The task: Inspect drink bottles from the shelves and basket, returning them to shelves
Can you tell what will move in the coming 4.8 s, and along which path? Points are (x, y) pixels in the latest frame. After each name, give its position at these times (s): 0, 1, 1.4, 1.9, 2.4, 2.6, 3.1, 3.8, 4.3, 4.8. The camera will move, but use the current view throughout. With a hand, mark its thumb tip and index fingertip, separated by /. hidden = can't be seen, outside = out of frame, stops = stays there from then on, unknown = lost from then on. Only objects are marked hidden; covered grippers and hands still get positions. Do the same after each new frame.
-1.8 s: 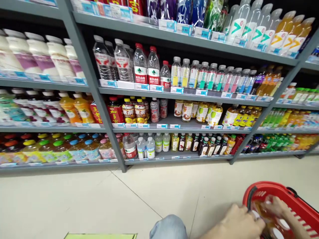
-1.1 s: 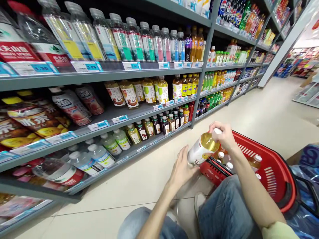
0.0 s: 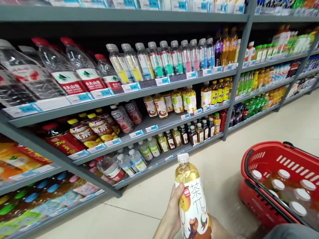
yellow tea bottle with white illustrated label: (192, 202) (196, 215) (197, 216) (197, 215) (197, 217) (197, 216) (197, 215) (196, 216) (190, 214) (188, 234)
left hand: (181, 183)/(193, 182) (182, 183)/(197, 189) (183, 184)/(197, 189) (183, 184)/(196, 187) (184, 184)/(196, 189) (184, 184)/(196, 191) (192, 192)/(195, 190) (190, 187)/(194, 189) (181, 182)/(191, 186) (168, 193)/(184, 182)
right hand: (191, 231)/(186, 217) outside outside/(197, 238) outside/(196, 238) outside/(197, 238) outside/(197, 237) outside/(198, 233) outside/(198, 231) (201, 225)/(196, 226) (206, 233)/outside

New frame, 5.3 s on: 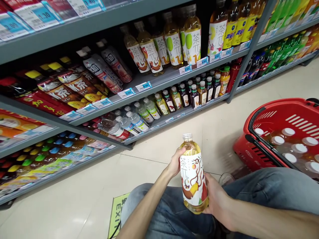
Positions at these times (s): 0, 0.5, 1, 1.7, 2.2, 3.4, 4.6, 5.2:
yellow tea bottle with white illustrated label: (193, 176) (192, 174) (185, 169) (187, 183) (190, 180) (189, 178) (187, 176) (185, 174)
left hand: (186, 147)/(193, 148) (187, 146)/(190, 142) (176, 142)/(178, 142) (178, 153)/(186, 150) (189, 149)/(192, 152) (185, 149)/(186, 148) (182, 145)/(180, 141) (178, 158)/(181, 139)
right hand: (200, 174)/(188, 181) (202, 174)/(192, 180) (202, 178)/(202, 177) (199, 185)/(189, 194) (202, 185)/(193, 193) (199, 182)/(191, 190) (199, 181)/(193, 188) (203, 177)/(198, 179)

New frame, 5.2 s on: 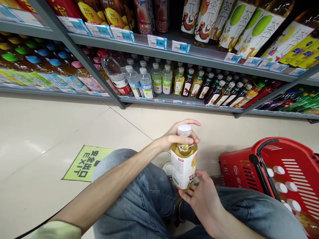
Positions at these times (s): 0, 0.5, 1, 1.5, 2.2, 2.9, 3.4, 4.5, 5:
yellow tea bottle with white illustrated label: (183, 161) (185, 158) (179, 160) (180, 162) (181, 161) (184, 159) (177, 175) (179, 171) (179, 168)
left hand: (195, 143)/(200, 126) (196, 135)/(197, 124) (188, 128)/(183, 125) (188, 130)/(184, 124) (180, 128)/(183, 124) (189, 128)/(190, 124) (188, 130)/(196, 122) (190, 136)/(195, 122) (185, 134)/(197, 121)
right hand: (196, 171)/(188, 171) (195, 167)/(188, 166) (176, 181)/(181, 170) (176, 182)/(180, 172) (179, 178)/(181, 170) (171, 193)/(176, 171) (167, 224)/(164, 202) unknown

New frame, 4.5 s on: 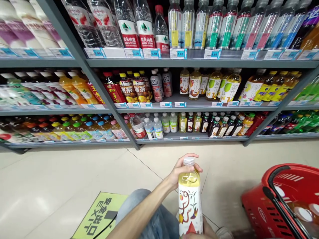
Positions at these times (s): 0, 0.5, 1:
left hand: (194, 170)/(198, 157) (190, 168)/(199, 157) (195, 165)/(192, 152)

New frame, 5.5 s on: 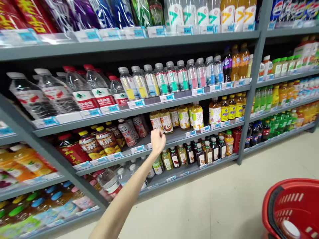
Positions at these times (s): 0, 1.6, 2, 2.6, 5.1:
left hand: (161, 135)/(163, 134) (249, 228)/(246, 228) outside outside outside

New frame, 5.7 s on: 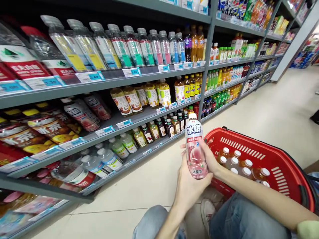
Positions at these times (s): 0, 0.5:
pink peach drink bottle: (195, 147) (187, 147)
left hand: (211, 175)/(197, 152) (200, 170)/(189, 152)
right hand: (198, 140)/(186, 142) (183, 154)/(183, 149)

